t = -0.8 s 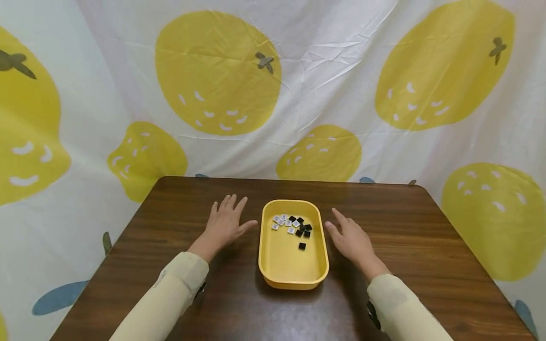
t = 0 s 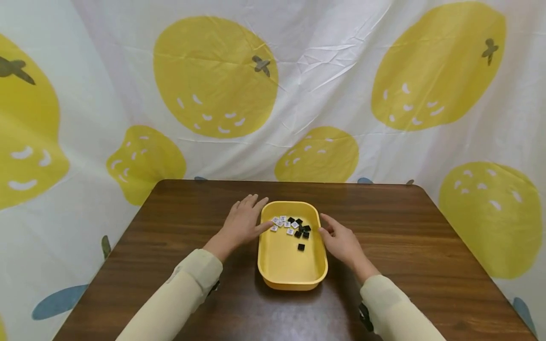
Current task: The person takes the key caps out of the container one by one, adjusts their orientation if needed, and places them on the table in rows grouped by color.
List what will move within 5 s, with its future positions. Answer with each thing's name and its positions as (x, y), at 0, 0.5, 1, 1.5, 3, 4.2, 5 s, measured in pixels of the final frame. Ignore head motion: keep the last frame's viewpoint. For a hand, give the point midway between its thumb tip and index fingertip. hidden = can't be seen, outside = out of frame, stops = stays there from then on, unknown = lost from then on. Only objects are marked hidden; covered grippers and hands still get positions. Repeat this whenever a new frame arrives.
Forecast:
black key cap: (301, 247) (301, 247) (301, 247) (301, 247) (302, 240) (299, 234) (237, 205)
left hand: (273, 208) (291, 215) (302, 235) (303, 242) (304, 237) (301, 232) (244, 204)

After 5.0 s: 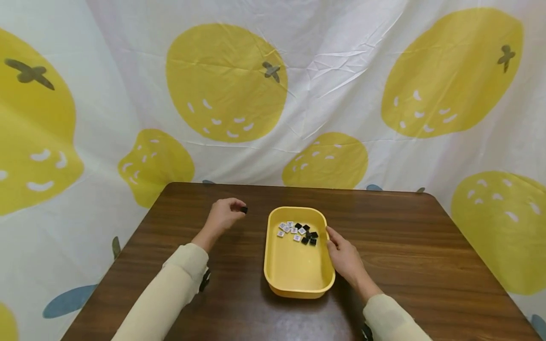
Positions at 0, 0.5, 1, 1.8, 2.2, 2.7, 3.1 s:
black key cap: (244, 209) (238, 222) (232, 233) (236, 233) (237, 234) (237, 234) hidden
left hand: (251, 208) (231, 226) (238, 227) (243, 228) (243, 227) (244, 229) (254, 219)

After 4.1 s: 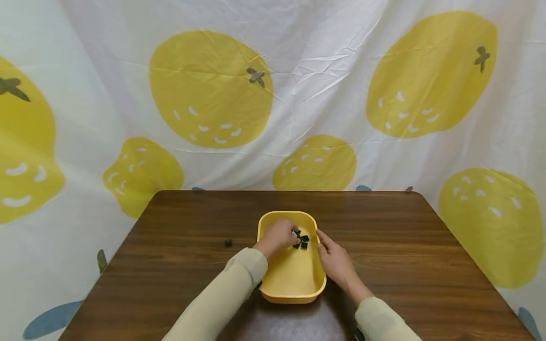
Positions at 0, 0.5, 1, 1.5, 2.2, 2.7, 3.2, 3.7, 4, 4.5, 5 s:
black key cap: (300, 240) (301, 240) (303, 240) (305, 245) (297, 232) (254, 217) (209, 235) (218, 242) (222, 241) stops
left hand: (300, 232) (302, 235) (304, 238) (307, 242) (299, 232) (260, 216) (218, 234) (225, 239) (227, 238) (230, 230) (274, 221)

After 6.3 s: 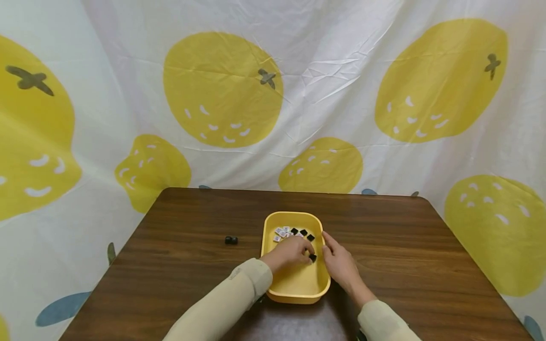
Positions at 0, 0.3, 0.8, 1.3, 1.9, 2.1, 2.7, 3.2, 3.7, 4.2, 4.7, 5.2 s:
black key cap: (312, 258) (309, 251) (305, 259) (306, 254) (300, 238) (294, 231) (273, 223) (246, 216) (218, 233) (222, 239) stops
left hand: (313, 253) (310, 249) (306, 254) (308, 251) (304, 237) (299, 229) (277, 221) (252, 215) (224, 229) (226, 232) (229, 232) (254, 215)

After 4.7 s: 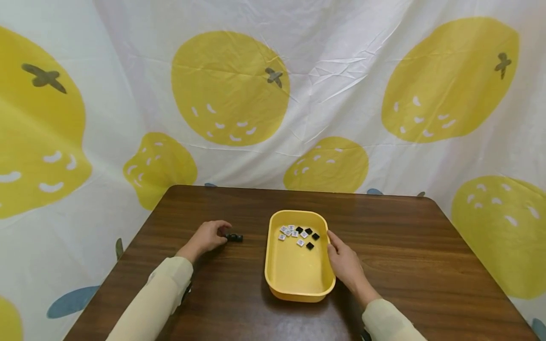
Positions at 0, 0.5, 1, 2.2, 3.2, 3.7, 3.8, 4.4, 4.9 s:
black key cap: (310, 246) (310, 246) (310, 246) (312, 247) (307, 237) (307, 231) (303, 228) (262, 220) (213, 230)
left hand: (234, 230) (260, 214) (307, 232) (314, 242) (308, 235) (309, 230) (307, 228) (267, 216) (222, 227)

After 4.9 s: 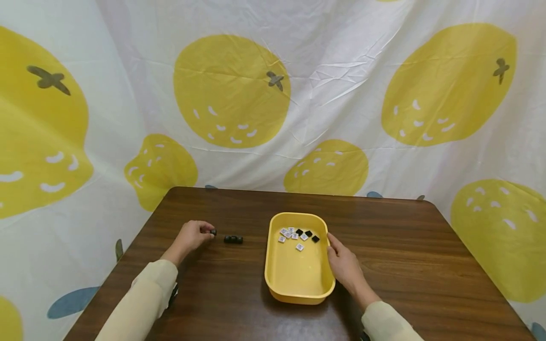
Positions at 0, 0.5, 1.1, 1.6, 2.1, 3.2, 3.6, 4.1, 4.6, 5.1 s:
black key cap: (213, 232) (221, 238) (222, 239) (222, 240) (222, 240) (222, 240) (222, 240) (222, 240) (222, 240) hidden
black key cap: (316, 239) (316, 239) (316, 239) (316, 239) (316, 239) (311, 248) (310, 244) (308, 241) (298, 233) (276, 222)
left hand: (222, 229) (227, 235) (237, 223) (299, 220) (312, 238) (313, 245) (310, 242) (309, 239) (302, 232) (281, 219)

